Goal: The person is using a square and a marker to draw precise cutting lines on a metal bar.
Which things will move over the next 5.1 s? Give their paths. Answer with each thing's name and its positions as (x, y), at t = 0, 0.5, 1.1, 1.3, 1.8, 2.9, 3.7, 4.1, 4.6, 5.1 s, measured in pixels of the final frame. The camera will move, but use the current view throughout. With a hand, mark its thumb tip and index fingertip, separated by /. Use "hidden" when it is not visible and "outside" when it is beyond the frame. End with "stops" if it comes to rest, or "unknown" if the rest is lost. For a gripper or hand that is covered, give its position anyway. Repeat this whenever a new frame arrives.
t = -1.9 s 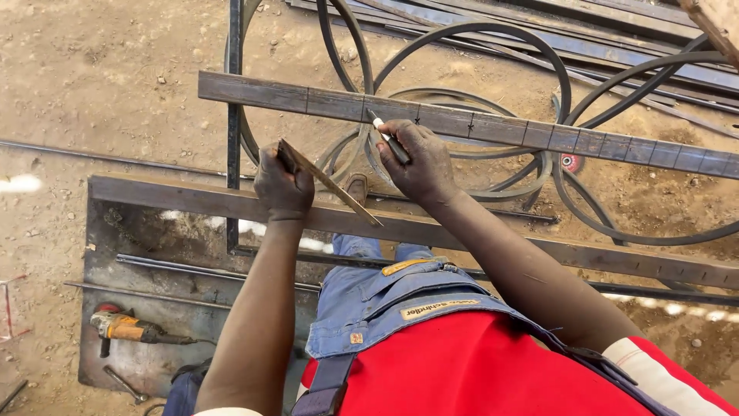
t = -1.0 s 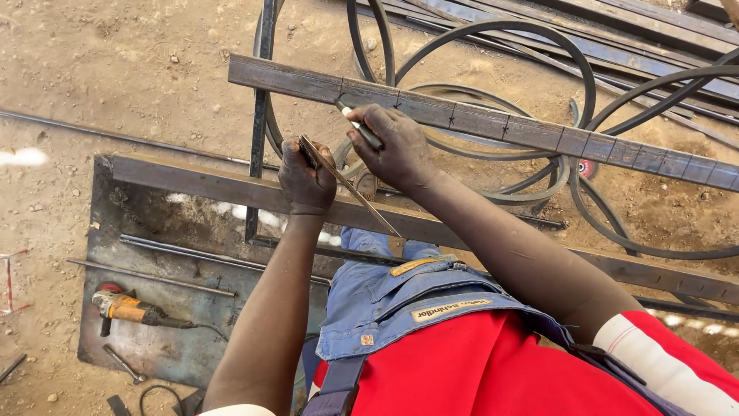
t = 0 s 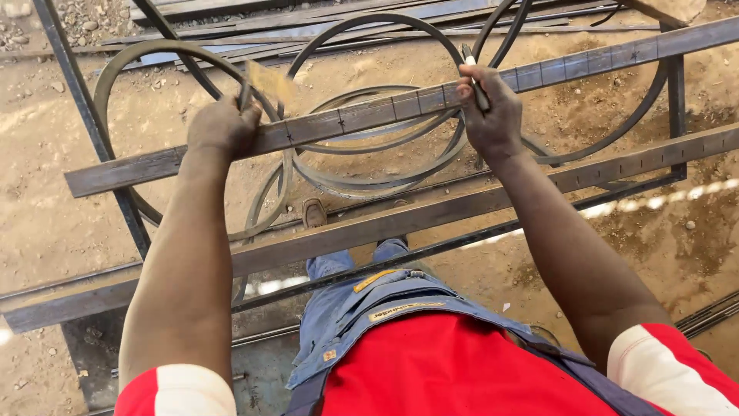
yellow try square with black handle: (263, 83) (288, 153) (291, 161) (290, 159) (280, 152) (275, 122) (275, 106) (276, 107) (278, 100) (278, 99)
black and white marker: (475, 79) (479, 77) (481, 82) (480, 81) (479, 72) (469, 70) (460, 64) (459, 63) (463, 49) (421, 118)
square metal bar with drawn lines: (445, 97) (451, 111) (449, 113) (449, 112) (449, 108) (444, 99) (442, 95) (441, 95) (439, 81) (442, 87)
left hand: (259, 106)/(244, 122) (254, 147)/(238, 147) (259, 155)/(246, 155) (259, 154)/(244, 154) (254, 151)/(236, 148) (249, 125)/(234, 129) (248, 113)/(237, 121) (252, 117)/(237, 121) (249, 110)/(236, 113) (253, 108)/(237, 115)
right hand: (462, 83)/(462, 69) (471, 81)/(468, 72) (466, 93)/(470, 78) (466, 90)/(470, 77) (470, 79)/(468, 71) (460, 61)/(460, 63) (450, 58)/(453, 61) (449, 56)/(454, 63) (464, 56)/(460, 35) (414, 119)/(412, 109)

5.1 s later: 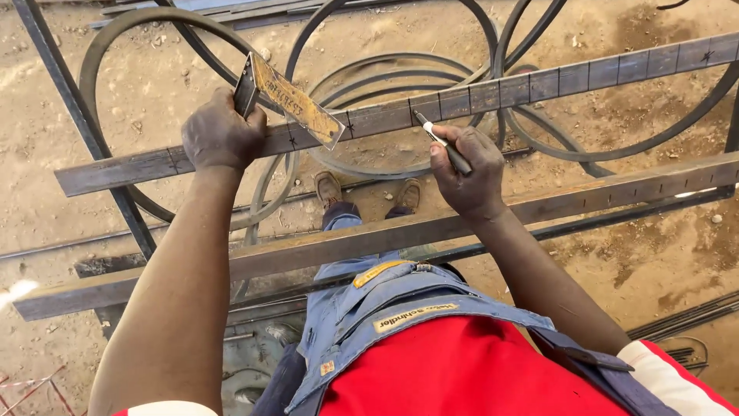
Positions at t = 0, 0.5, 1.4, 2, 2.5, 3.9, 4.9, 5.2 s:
yellow try square with black handle: (283, 97) (286, 95) (408, 156) (354, 125) (362, 112) (371, 116) (368, 123) (369, 123)
black and white marker: (442, 142) (458, 160) (498, 197) (477, 60) (487, 45) (490, 38) (413, 127) (422, 147)
square metal bar with drawn lines: (469, 99) (472, 100) (548, 95) (456, 101) (458, 82) (465, 84) (468, 91) (469, 94)
left hand: (255, 109)/(238, 114) (254, 105)/(232, 107) (378, 169)/(360, 151) (327, 98)/(320, 82) (355, 102)/(331, 72) stops
right hand: (434, 142)/(433, 130) (454, 158)/(451, 146) (481, 201)/(483, 186) (466, 49)/(462, 48) (476, 45)/(481, 37) (480, 40)/(487, 20) (402, 122)/(400, 114) (409, 145)/(407, 136)

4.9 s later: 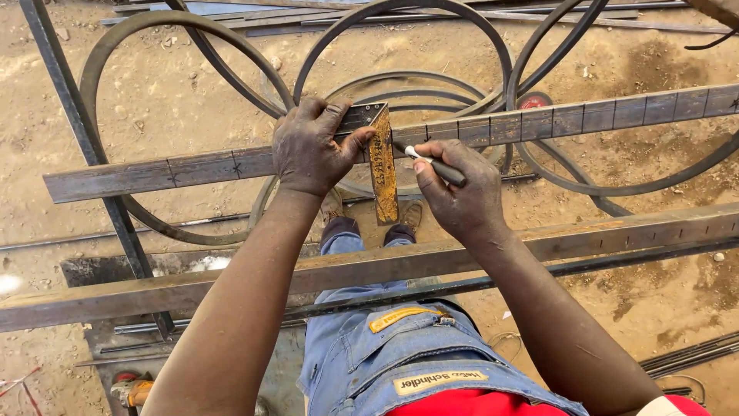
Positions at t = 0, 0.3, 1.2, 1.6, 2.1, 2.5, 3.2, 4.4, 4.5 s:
yellow try square with black handle: (380, 153) (381, 152) (330, 180) (327, 168) (328, 174) (330, 176) (331, 184) stops
black and white marker: (430, 164) (438, 186) (453, 106) (450, 105) (447, 104) (448, 106) (379, 188) (372, 191) (371, 186)
square metal bar with drawn lines: (488, 129) (489, 132) (425, 150) (420, 140) (420, 144) (422, 151) (456, 157) stops
left hand: (370, 128)/(351, 102) (370, 128)/(349, 101) (318, 161)/(295, 137) stops
right hand: (418, 158)/(417, 150) (424, 183)/(423, 174) (443, 109)/(450, 95) (439, 107)/(446, 96) (436, 106)/(443, 95) (437, 105)/(442, 95) (376, 186)/(375, 175) (368, 190)/(364, 181) (367, 183)/(364, 173)

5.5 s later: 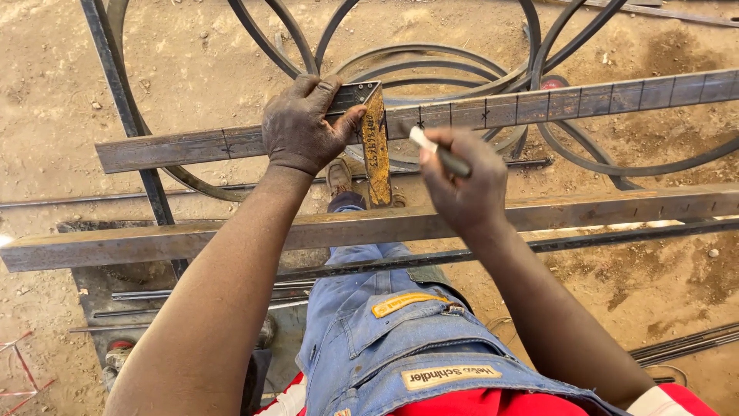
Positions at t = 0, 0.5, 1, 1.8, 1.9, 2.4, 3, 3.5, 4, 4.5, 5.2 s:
yellow try square with black handle: (374, 134) (372, 133) (305, 139) (308, 128) (309, 129) (307, 138) (314, 140) (314, 143) (246, 151) (249, 151) (235, 126)
black and white marker: (439, 151) (435, 56) (443, 44) (433, 39) (432, 41) (420, 62) (344, 138) (358, 198) (356, 223) (345, 52) (340, 46)
square metal bar with drawn lines: (515, 109) (505, 111) (492, 91) (473, 66) (476, 70) (478, 100) (477, 111) (479, 115) (480, 118) (427, 107) (401, 52)
left hand: (364, 107)/(342, 82) (363, 108)/(339, 81) (287, 117)/(264, 90) (298, 112)/(275, 81) (298, 114)/(276, 83) (295, 114)/(274, 88) (299, 113)/(280, 87) (300, 115)/(279, 89) (229, 125)/(208, 99) (231, 123)/(210, 96) (229, 115)/(206, 80)
right hand: (429, 151)/(424, 137) (430, 54)/(431, 51) (438, 47)/(444, 33) (428, 42)/(436, 33) (427, 44)/(436, 33) (418, 63)/(417, 56) (336, 140)/(337, 129) (348, 199)/(350, 190) (347, 225)/(350, 211) (341, 62)/(345, 45) (330, 54)/(340, 42)

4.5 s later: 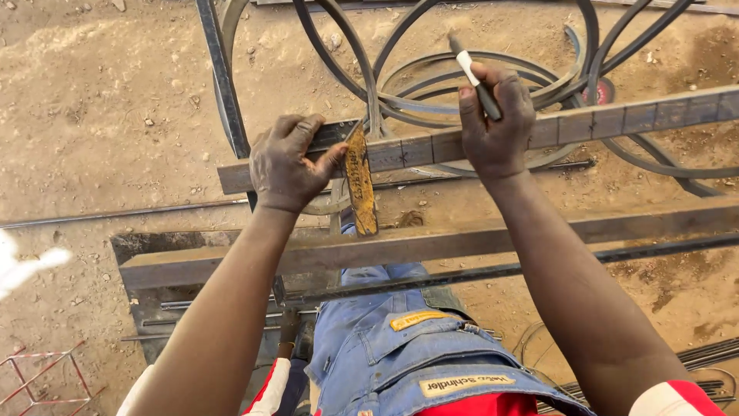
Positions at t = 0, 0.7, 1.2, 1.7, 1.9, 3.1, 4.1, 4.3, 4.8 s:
yellow try square with black handle: (358, 171) (356, 149) (355, 164) (358, 166) (358, 167) (322, 175) (284, 157) (289, 162) (348, 175)
black and white marker: (475, 77) (460, 70) (459, 73) (400, 168) (399, 166) (411, 99) (410, 87) (414, 89) (417, 99)
square metal bar with drawn lines: (559, 127) (538, 77) (554, 115) (556, 130) (556, 132) (518, 127) (460, 88) (474, 100) (568, 129)
left hand: (346, 145)/(322, 120) (348, 138)/(326, 106) (348, 140)/(321, 117) (348, 142)/(324, 115) (347, 142)/(325, 115) (312, 152)/(288, 125) (277, 138)/(251, 122) (280, 136)/(252, 122) (330, 142)/(303, 138)
right hand: (469, 86)/(477, 71) (451, 78)/(459, 66) (452, 80)/(458, 68) (391, 169)/(392, 158) (389, 167)/(389, 157) (404, 104)/(409, 89) (400, 92)/(410, 82) (405, 94)/(414, 82) (407, 102)/(415, 89)

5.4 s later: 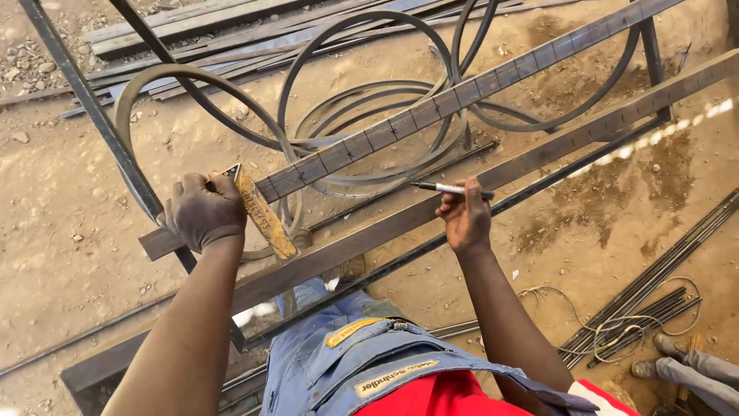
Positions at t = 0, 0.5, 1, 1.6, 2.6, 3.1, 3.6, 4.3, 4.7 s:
black and white marker: (451, 190) (445, 194) (442, 190) (463, 159) (421, 153) (410, 153) (390, 168) (365, 178) (322, 189)
right hand: (475, 180)/(459, 184) (454, 181)/(447, 188) (450, 178)/(444, 186) (462, 147)/(448, 147) (397, 150)/(397, 143) (389, 150)/(390, 144) (363, 165)/(365, 158) (341, 173)/(341, 168) (299, 193)/(294, 184)

